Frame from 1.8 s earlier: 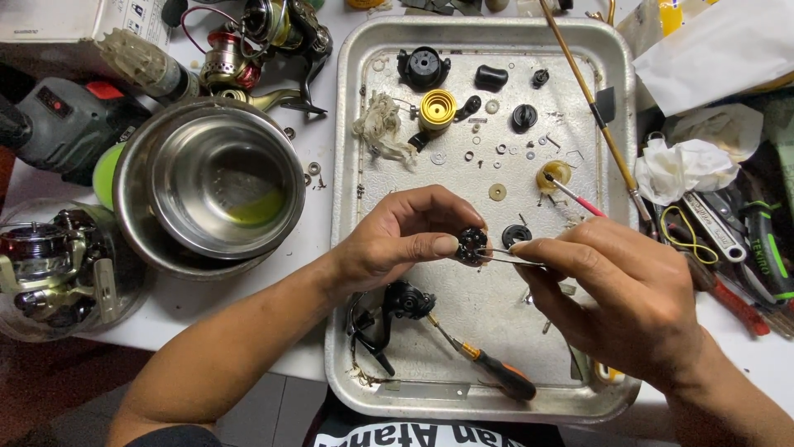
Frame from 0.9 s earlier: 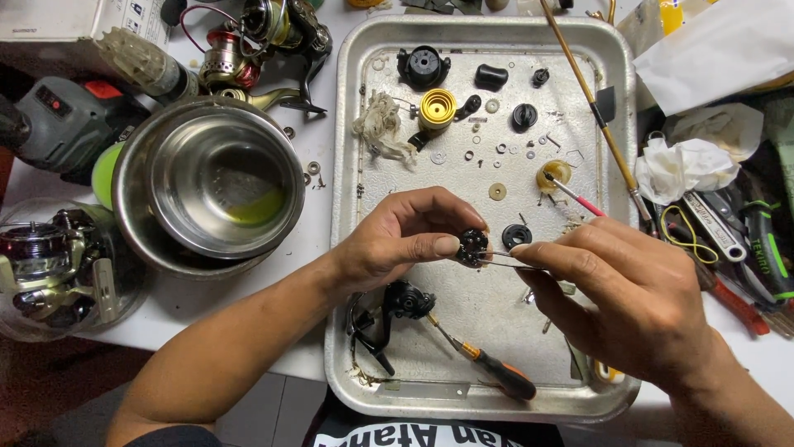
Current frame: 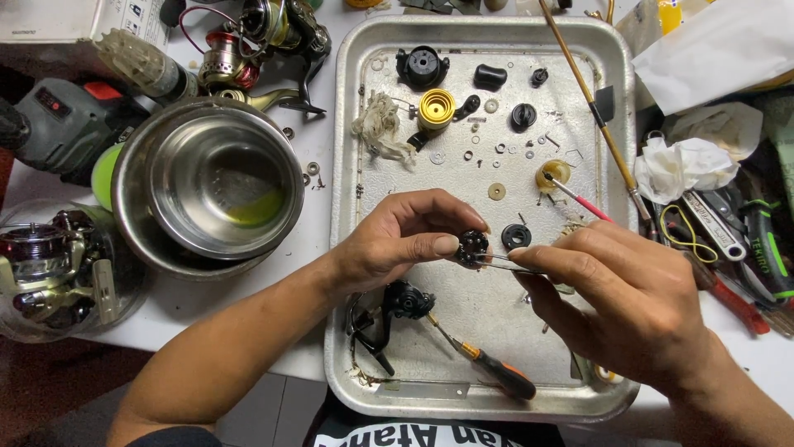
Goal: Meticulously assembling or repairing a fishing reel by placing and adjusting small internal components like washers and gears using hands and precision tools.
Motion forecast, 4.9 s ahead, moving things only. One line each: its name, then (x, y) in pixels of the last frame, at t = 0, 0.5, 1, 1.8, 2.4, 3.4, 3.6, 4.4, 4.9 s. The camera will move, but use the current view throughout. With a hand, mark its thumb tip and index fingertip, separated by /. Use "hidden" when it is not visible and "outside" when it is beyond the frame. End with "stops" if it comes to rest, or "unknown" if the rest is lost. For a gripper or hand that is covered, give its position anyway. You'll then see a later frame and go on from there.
metal tweezers: (517, 264) (518, 265) (519, 264) (519, 265) (519, 267) (557, 237) (528, 256) (516, 265) (516, 265)
left hand: (453, 246)/(480, 228) (455, 247)/(480, 228) (454, 247)/(481, 229) (454, 245)/(481, 228) (455, 247)/(482, 230) (441, 229)/(478, 224) (442, 231)/(479, 226) (450, 237)/(480, 231) (451, 237)/(480, 232)
right hand: (522, 274)/(518, 255) (523, 271)/(518, 255) (524, 273)/(520, 254) (525, 272)/(522, 257) (523, 276)/(519, 258) (559, 242)/(565, 227) (535, 266)/(536, 250) (520, 273)/(516, 257) (524, 275)/(521, 256)

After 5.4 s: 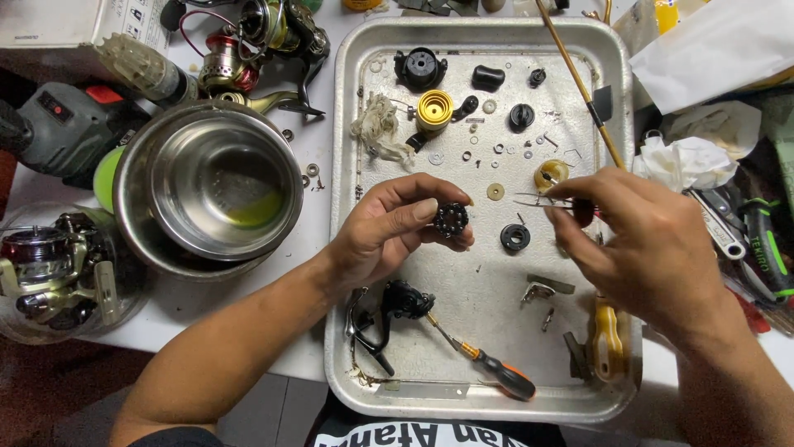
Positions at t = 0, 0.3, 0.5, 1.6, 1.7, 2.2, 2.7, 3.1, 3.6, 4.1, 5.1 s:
black round roller clutch housing: (450, 220) (444, 207) (444, 210) (456, 219) (457, 219) (447, 223) (441, 228) (439, 230) (449, 237) (460, 256) (462, 269)
metal tweezers: (551, 201) (506, 215) (498, 215) (516, 229) (516, 231) (510, 237) (511, 242) (508, 243) (521, 247) (503, 260) (498, 265)
left hand: (432, 209)/(462, 202) (422, 198)/(453, 189) (424, 199)/(455, 191) (437, 211)/(463, 198) (439, 212)/(465, 199) (425, 217)/(454, 203) (417, 221)/(449, 208) (417, 222)/(449, 209) (428, 228)/(458, 217) (441, 242)/(475, 238) (446, 253)/(483, 253)
right hand: (548, 215)/(553, 197) (503, 224)/(501, 210) (501, 226)/(493, 207) (520, 234)/(519, 217) (518, 236)/(515, 222) (516, 246)/(512, 228) (515, 251)/(514, 234) (516, 252)/(513, 236) (529, 252)/(533, 238) (511, 264)/(511, 248) (506, 262)/(498, 252)

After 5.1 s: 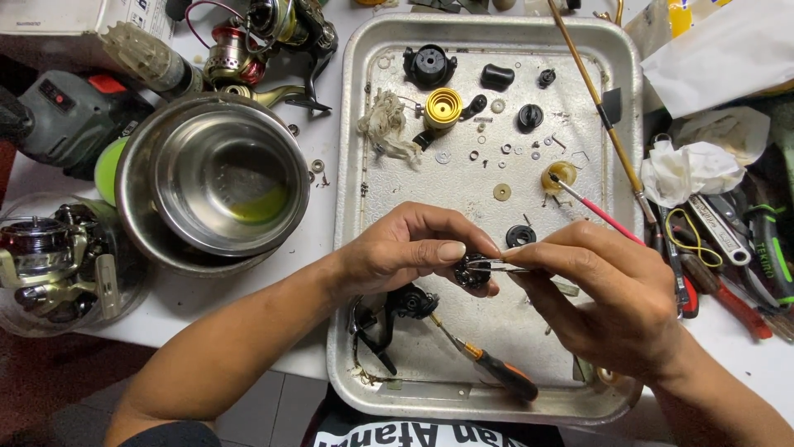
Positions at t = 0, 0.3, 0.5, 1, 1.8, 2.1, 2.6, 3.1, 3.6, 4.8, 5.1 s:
black round roller clutch housing: (473, 269) (472, 270) (471, 266) (464, 245) (460, 206) (458, 200) (444, 192) (455, 206) (462, 221) (465, 207) (469, 209)
metal tweezers: (509, 267) (508, 267) (511, 266) (549, 197) (497, 211) (501, 201) stops
black ring-shaped cover: (520, 238) (520, 238) (520, 238) (520, 238) (520, 238) (520, 238) (520, 238) (522, 228) (545, 224) (535, 187) (519, 197)
left hand: (457, 253)/(493, 254) (458, 253)/(493, 252) (455, 249)/(491, 250) (445, 230)/(485, 229) (442, 190)/(477, 190) (438, 187)/(472, 183) (423, 183)/(457, 172) (433, 197)/(467, 184) (443, 216)/(476, 199) (449, 202)/(477, 192) (450, 200)/(483, 191)
right hand: (517, 264)/(510, 253) (516, 265)/(511, 252) (524, 265)/(520, 252) (557, 202)/(559, 194) (496, 212)/(498, 197) (498, 202)/(505, 181) (531, 245)/(548, 221) (521, 251)/(525, 214) (545, 247)/(542, 203) (535, 207)/(539, 159) (521, 219)/(523, 171)

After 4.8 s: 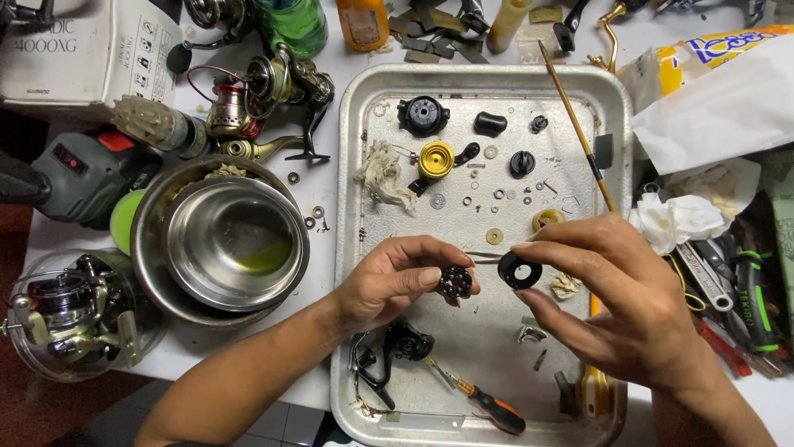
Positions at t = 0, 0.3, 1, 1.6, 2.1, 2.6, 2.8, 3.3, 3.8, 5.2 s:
black round roller clutch housing: (454, 282) (458, 284) (461, 274) (461, 264) (465, 263) (461, 266) (460, 267) (461, 269) stops
black ring-shaped cover: (520, 269) (504, 282) (473, 278) (471, 267) (473, 261) (466, 266) stops
left hand: (438, 279)/(466, 263) (439, 279)/(472, 263) (453, 261)/(471, 253) (441, 243)/(472, 244) (439, 240)/(471, 243) (438, 238)/(473, 243) (440, 240)/(474, 242) (450, 259)/(471, 246) (457, 268)/(471, 251) (459, 272)/(470, 251)
right hand: (519, 288)/(523, 247) (505, 304)/(507, 262) (474, 298)/(471, 261) (475, 283)/(467, 247) (483, 276)/(469, 241) (475, 281)/(457, 248) (473, 279)/(457, 248) (475, 279)/(462, 247) (472, 279)/(459, 246) (466, 287)/(462, 251)

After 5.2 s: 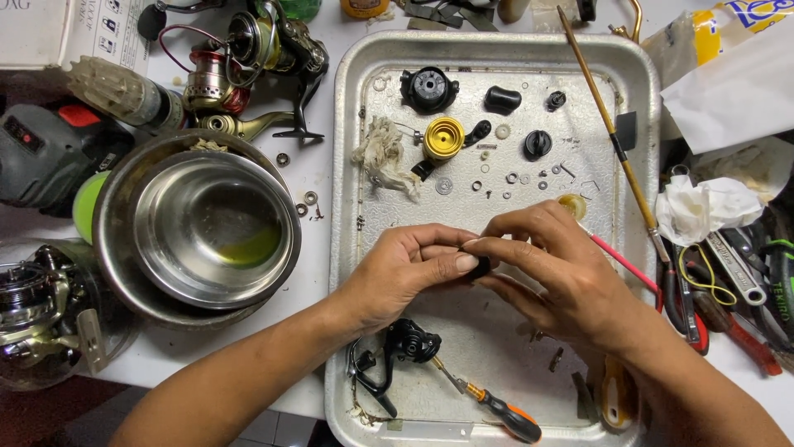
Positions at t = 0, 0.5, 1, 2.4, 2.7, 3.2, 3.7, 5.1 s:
black ring-shaped cover: (479, 263) (474, 251) (470, 254) (473, 259) (474, 262) (477, 262) (468, 251) (482, 254)
left hand: (470, 264)/(482, 241) (469, 263)/(477, 240) (473, 265)/(474, 253) (464, 253)/(479, 222) (466, 256)/(481, 226) (466, 256)/(483, 221) (454, 244)/(456, 192) (471, 258)/(470, 246)
right hand: (479, 280)/(476, 240) (487, 262)/(491, 241) (486, 264)/(493, 260) (474, 274)/(470, 240) (468, 276)/(476, 246) (465, 278)/(482, 249) (482, 277)/(487, 219) (499, 258)/(498, 255)

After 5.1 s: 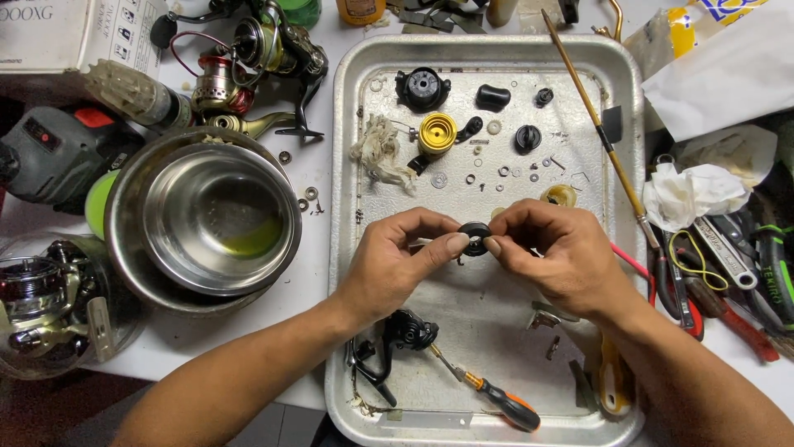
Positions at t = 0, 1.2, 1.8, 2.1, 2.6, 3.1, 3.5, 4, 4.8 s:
black round roller clutch housing: (474, 241) (470, 243) (468, 266) (465, 265) (467, 261) (464, 261) (469, 267) (462, 266) (460, 255)
black ring-shaped cover: (475, 238) (472, 241) (471, 263) (468, 263) (470, 259) (468, 260) (474, 267) (467, 266) (462, 254)
left hand: (464, 240)/(463, 230) (460, 241)/(462, 236) (452, 254)/(474, 246) (450, 254)/(474, 247) (447, 257)/(468, 254) (451, 259)/(461, 262) (449, 269)/(464, 264) (443, 267)/(461, 263) (445, 265)/(456, 257)
right hand: (491, 243)/(491, 241) (471, 253)/(468, 217) (473, 284)/(472, 235) (470, 283)/(472, 234) (466, 286)/(478, 235) (464, 288)/(479, 231) (468, 293)/(485, 244) (455, 292)/(479, 248) (489, 260)/(477, 245)

